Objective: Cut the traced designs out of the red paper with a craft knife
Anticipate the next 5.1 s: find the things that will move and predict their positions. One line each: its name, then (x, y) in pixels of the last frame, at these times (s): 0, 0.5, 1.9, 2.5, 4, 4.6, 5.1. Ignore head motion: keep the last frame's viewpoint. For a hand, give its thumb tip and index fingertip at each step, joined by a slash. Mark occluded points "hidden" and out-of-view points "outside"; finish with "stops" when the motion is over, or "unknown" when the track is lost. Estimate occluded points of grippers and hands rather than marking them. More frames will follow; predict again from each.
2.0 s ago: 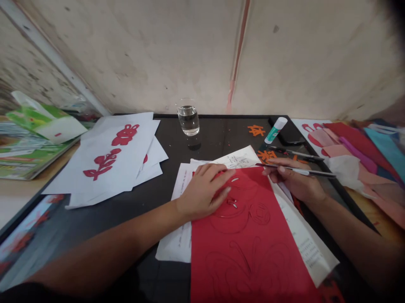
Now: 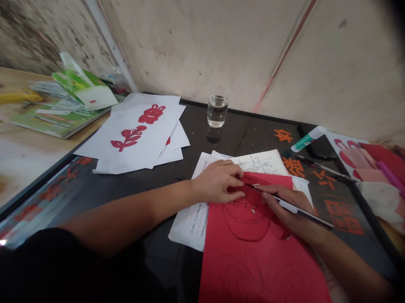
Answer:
craft knife: (290, 206) (290, 207) (299, 213) (305, 211) (307, 203) (309, 203) (314, 200)
left hand: (245, 195)/(241, 189) (245, 195)/(242, 187) (245, 195)/(244, 186) (246, 196)/(245, 186) (241, 198)/(253, 194) (241, 200)/(257, 198) (240, 199)/(258, 197)
right hand: (265, 194)/(256, 188) (265, 195)/(255, 189) (274, 201)/(263, 196) (280, 202)/(267, 197) (283, 201)/(273, 196) (283, 203)/(274, 197) (288, 202)/(280, 196)

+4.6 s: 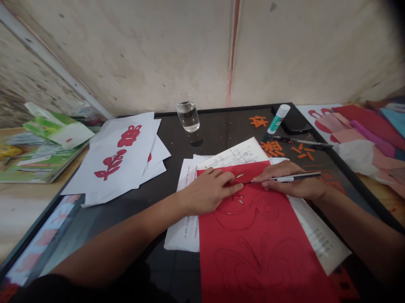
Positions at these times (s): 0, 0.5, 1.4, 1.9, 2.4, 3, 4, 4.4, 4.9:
craft knife: (284, 178) (287, 175) (285, 175) (287, 174) (287, 171) (298, 160) (279, 182) (282, 185) (289, 174)
red paper sheet with traced designs: (252, 232) (252, 232) (252, 232) (252, 232) (252, 232) (248, 240) (241, 224) (241, 228) (244, 229)
left hand: (228, 193)/(243, 186) (227, 192)/(243, 186) (226, 192)/(244, 186) (226, 192)/(244, 186) (226, 183)/(233, 173) (212, 175)/(205, 149) (210, 172)/(226, 171) (210, 178)/(228, 174) (220, 188)/(225, 176)
right hand: (264, 185)/(254, 182) (267, 183)/(258, 179) (267, 185)/(258, 181) (268, 183)/(260, 181) (264, 165)/(258, 158) (272, 163)/(269, 157) (255, 182)/(255, 180) (255, 185)/(256, 181) (261, 178)/(263, 173)

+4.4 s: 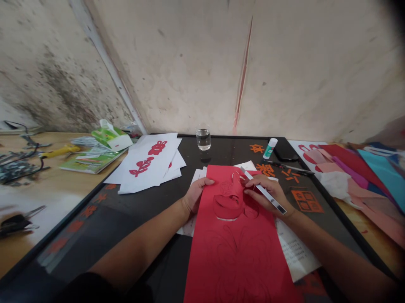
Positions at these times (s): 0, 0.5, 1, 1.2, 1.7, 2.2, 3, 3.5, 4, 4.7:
craft knife: (265, 192) (271, 185) (283, 180) (282, 187) (270, 188) (270, 189) stops
red paper sheet with traced designs: (234, 229) (237, 231) (238, 242) (242, 238) stops
left hand: (214, 182)/(228, 184) (221, 191)/(225, 184) (238, 218)/(241, 202) (239, 222)/(241, 203) (238, 221)/(242, 202) (238, 221)/(242, 204) stops
right hand: (247, 191)/(247, 188) (251, 187)/(254, 184) (260, 177)/(255, 176) (259, 186)/(257, 181) (253, 190)/(251, 185) (254, 194)/(250, 190) stops

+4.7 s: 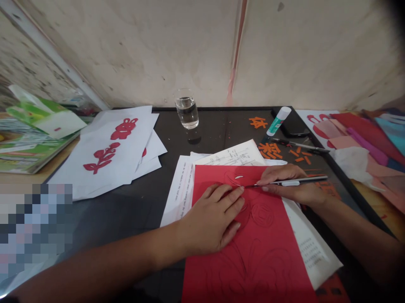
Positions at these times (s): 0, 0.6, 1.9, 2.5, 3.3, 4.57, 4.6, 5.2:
craft knife: (288, 183) (290, 185) (288, 187) (290, 191) (293, 188) (288, 178) (287, 178) (294, 176)
left hand: (239, 224)/(244, 201) (239, 224)/(244, 200) (239, 225)/(245, 200) (239, 224)/(244, 200) (239, 224)/(244, 200) (243, 189)/(243, 191) (244, 189)/(243, 191) (207, 263)/(205, 282)
right hand: (263, 189)/(258, 186) (266, 190)/(260, 187) (264, 192)/(257, 188) (266, 193)/(257, 193) (271, 191)/(265, 190) (265, 184)/(259, 178) (265, 184)/(259, 179) (269, 185)/(265, 181)

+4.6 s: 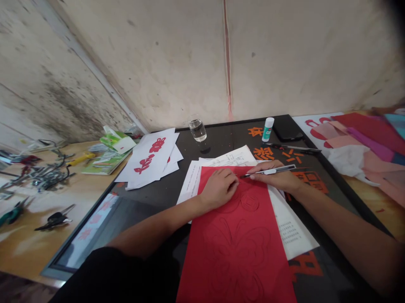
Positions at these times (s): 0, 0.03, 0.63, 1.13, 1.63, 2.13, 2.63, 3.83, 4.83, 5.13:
craft knife: (269, 172) (268, 172) (274, 170) (273, 166) (272, 170) (276, 167) (270, 169) (264, 173) (274, 166) (275, 165)
left hand: (236, 183)/(237, 185) (236, 183)/(237, 185) (196, 211)/(196, 225) (218, 195)/(222, 199) (241, 183)/(240, 187) (217, 177)/(218, 183) outside/(156, 282) (227, 188)/(236, 182) (226, 190)/(238, 184) (233, 190)/(241, 182)
right hand: (250, 177)/(248, 173) (250, 177)/(248, 174) (254, 178)/(253, 176) (253, 171)/(251, 167) (252, 175)/(250, 173) (254, 174)/(253, 171) (252, 174)/(249, 170) (248, 181)/(243, 177) (258, 175)/(255, 173) (260, 175)/(257, 170)

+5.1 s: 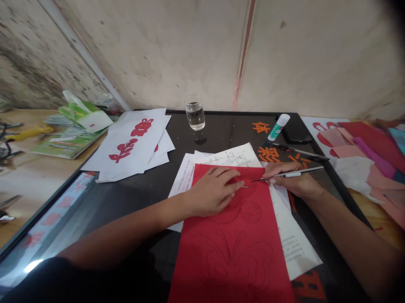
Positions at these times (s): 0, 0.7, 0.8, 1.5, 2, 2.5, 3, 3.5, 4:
left hand: (234, 196)/(244, 187) (243, 206)/(250, 191) (243, 206)/(250, 191) (243, 206)/(248, 192) (243, 205)/(248, 192) (243, 206)/(249, 192) stops

